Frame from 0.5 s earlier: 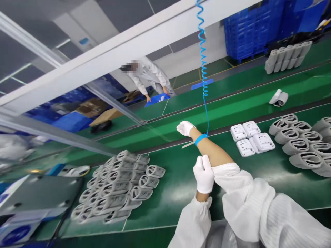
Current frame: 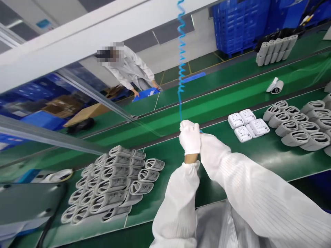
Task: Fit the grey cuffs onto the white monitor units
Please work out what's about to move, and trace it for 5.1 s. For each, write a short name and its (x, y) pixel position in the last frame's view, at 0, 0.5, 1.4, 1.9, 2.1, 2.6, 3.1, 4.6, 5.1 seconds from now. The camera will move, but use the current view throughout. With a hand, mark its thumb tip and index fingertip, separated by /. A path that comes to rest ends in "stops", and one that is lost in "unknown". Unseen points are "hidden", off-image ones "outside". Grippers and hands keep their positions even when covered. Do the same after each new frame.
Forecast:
rolled grey cuff: (154, 165) (154, 165) (154, 165) (154, 165) (154, 165) (158, 163) (200, 158) (202, 148) (202, 152)
rolled grey cuff: (141, 187) (141, 187) (141, 187) (141, 187) (141, 187) (141, 187) (177, 163) hidden hidden

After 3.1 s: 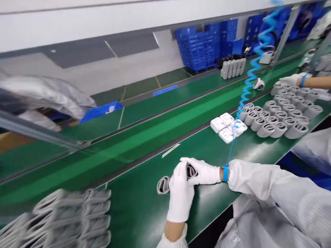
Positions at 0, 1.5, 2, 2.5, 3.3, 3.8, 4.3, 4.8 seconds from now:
rolled grey cuff: (190, 171) (191, 159) (193, 163) (197, 157) (196, 153) (202, 147) (200, 160) (201, 163)
rolled grey cuff: (164, 185) hidden hidden (145, 191) stops
white monitor unit: (217, 124) (219, 126) (218, 124) (198, 118) (177, 162) (182, 162) (175, 164) (176, 164)
left hand: (184, 177)/(185, 160) (213, 130)/(220, 124) (216, 133)/(218, 121) (208, 126)/(192, 113) (181, 158)/(177, 155) (172, 158)/(174, 152) (171, 162)/(172, 154) (179, 166)/(175, 154)
right hand: (185, 187)/(180, 159) (199, 166)/(195, 162) (202, 175)/(189, 157) (194, 167)/(198, 152) (191, 162)/(193, 146) (194, 151)/(193, 143) (191, 173)/(190, 150) (191, 173)/(189, 153)

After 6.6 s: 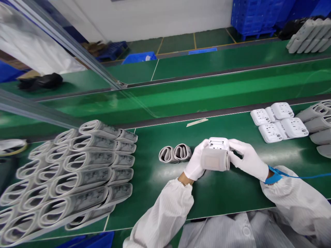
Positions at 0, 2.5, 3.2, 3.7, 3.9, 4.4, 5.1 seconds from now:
rolled grey cuff: (215, 160) (249, 92) stops
rolled grey cuff: (183, 152) (183, 152) (186, 152) (196, 142) (194, 144) (208, 139) (226, 144)
white monitor unit: (218, 145) (245, 85) stops
white monitor unit: (295, 127) (301, 128) (156, 146) (178, 146) (172, 145) (191, 186) (214, 144)
left hand: (212, 139)/(216, 143) (253, 122)/(237, 103) (164, 143)/(160, 135) (180, 146)/(174, 135) (176, 145)/(172, 136) (194, 163)/(187, 163) (216, 138)/(212, 132)
right hand: (226, 151)/(220, 149) (282, 132)/(299, 120) (179, 159)/(182, 131) (186, 151)/(192, 133) (183, 148)/(191, 133) (205, 142)/(206, 128) (222, 156)/(221, 134)

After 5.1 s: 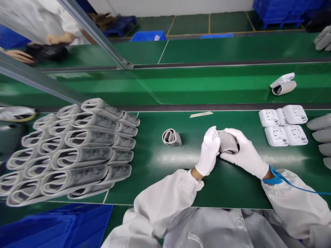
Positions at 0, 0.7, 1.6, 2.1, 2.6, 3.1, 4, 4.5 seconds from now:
rolled grey cuff: (228, 142) (236, 136) (226, 147) (230, 144) (225, 145) (214, 148) (216, 149) (225, 141)
white monitor unit: (216, 140) (216, 142) (213, 146) (221, 142) (219, 134) (215, 134) (217, 133) (229, 126)
left hand: (219, 134)/(215, 127) (213, 132)/(215, 128) (212, 134)/(220, 140) (233, 160)/(216, 128) (217, 148)/(218, 132) (219, 135)/(217, 131) (222, 140)/(221, 135) (231, 131)/(229, 127)
right hand: (222, 153)/(224, 131) (227, 148)/(235, 121) (222, 152)/(222, 134) (221, 152)/(225, 132) (218, 153)/(221, 137) (223, 146)/(219, 135) (224, 142)/(221, 144) (234, 137)/(230, 134)

